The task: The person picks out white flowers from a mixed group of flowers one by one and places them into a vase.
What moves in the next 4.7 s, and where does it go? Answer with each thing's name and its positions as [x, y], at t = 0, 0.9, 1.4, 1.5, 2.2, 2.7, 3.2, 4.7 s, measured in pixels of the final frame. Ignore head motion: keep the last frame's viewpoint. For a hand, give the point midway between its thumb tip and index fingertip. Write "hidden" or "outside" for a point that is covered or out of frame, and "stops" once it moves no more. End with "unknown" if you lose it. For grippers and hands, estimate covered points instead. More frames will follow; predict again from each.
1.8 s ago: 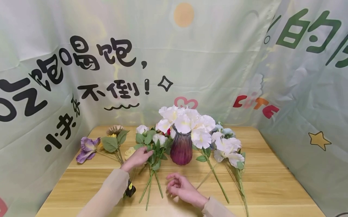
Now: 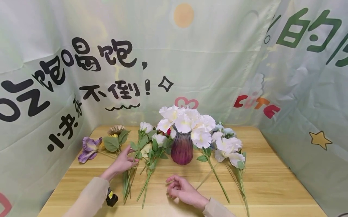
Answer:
single white rose: [146, 127] [140, 130] [135, 114] [133, 108] [130, 84] [133, 76] [116, 59] [140, 81]
white iris: [176, 119] [176, 119] [176, 119] [176, 119] [176, 119] [175, 118] [173, 109] [178, 111]
white iris: [202, 130] [202, 130] [202, 130] [202, 130] [202, 130] [202, 130] [207, 122] [205, 114]
left hand: [137, 155] [136, 162] [135, 150] [135, 146] [141, 135] [147, 131] [155, 119] [177, 119]
right hand: [169, 188] [171, 187] [176, 182] [178, 180] [175, 156] [173, 135] [181, 119] [196, 118]

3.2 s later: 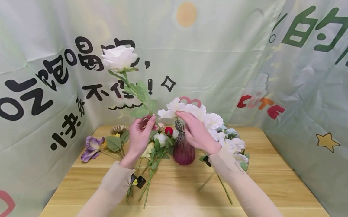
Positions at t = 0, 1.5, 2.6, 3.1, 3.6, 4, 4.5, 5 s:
single white rose: [119, 58] [142, 81] [171, 88] [184, 94] [190, 98] [202, 106] stops
white iris: [210, 122] [209, 115] [209, 120] stops
left hand: [158, 119] [180, 119] [186, 123] [190, 122] [192, 125] [193, 129] [183, 132] [174, 143]
right hand: [184, 119] [199, 119] [205, 126] [207, 129] [207, 130] [207, 132] [210, 139] [219, 149]

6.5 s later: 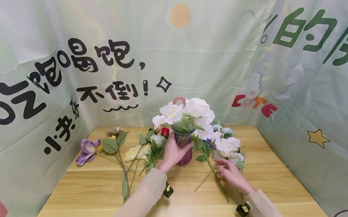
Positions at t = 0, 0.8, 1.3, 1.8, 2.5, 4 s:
white iris: [228, 149] [228, 150] [227, 150] [226, 149] [225, 132] [242, 104]
right hand: [220, 166] [225, 160] [225, 159] [223, 157] [225, 143] [224, 114]

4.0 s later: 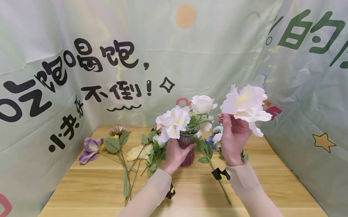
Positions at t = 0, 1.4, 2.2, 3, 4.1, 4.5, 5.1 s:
white iris: [246, 106] [207, 123] [207, 123] [204, 122] stops
right hand: [228, 116] [201, 128] [202, 137] [212, 155] [248, 168] [251, 175] [245, 180]

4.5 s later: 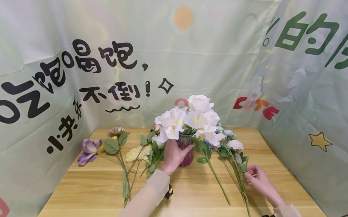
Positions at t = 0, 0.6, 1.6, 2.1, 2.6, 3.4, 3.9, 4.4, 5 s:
white peony spray with bud: [234, 146] [233, 146] [231, 145] [231, 139] [236, 122] [249, 88] [247, 70] [253, 59] [217, 75]
right hand: [250, 174] [244, 179] [236, 176] [231, 175] [234, 165] [232, 140] [219, 121] [217, 108] [203, 115]

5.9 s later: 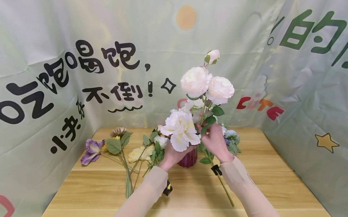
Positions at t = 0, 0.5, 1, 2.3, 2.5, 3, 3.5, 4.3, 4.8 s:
white peony spray with bud: [207, 89] [214, 83] [216, 88] [216, 97] [217, 96] [212, 101] [211, 108] stops
right hand: [201, 121] [203, 124] [203, 124] [209, 122] [210, 120] [209, 127] [207, 135] [206, 129] [206, 120]

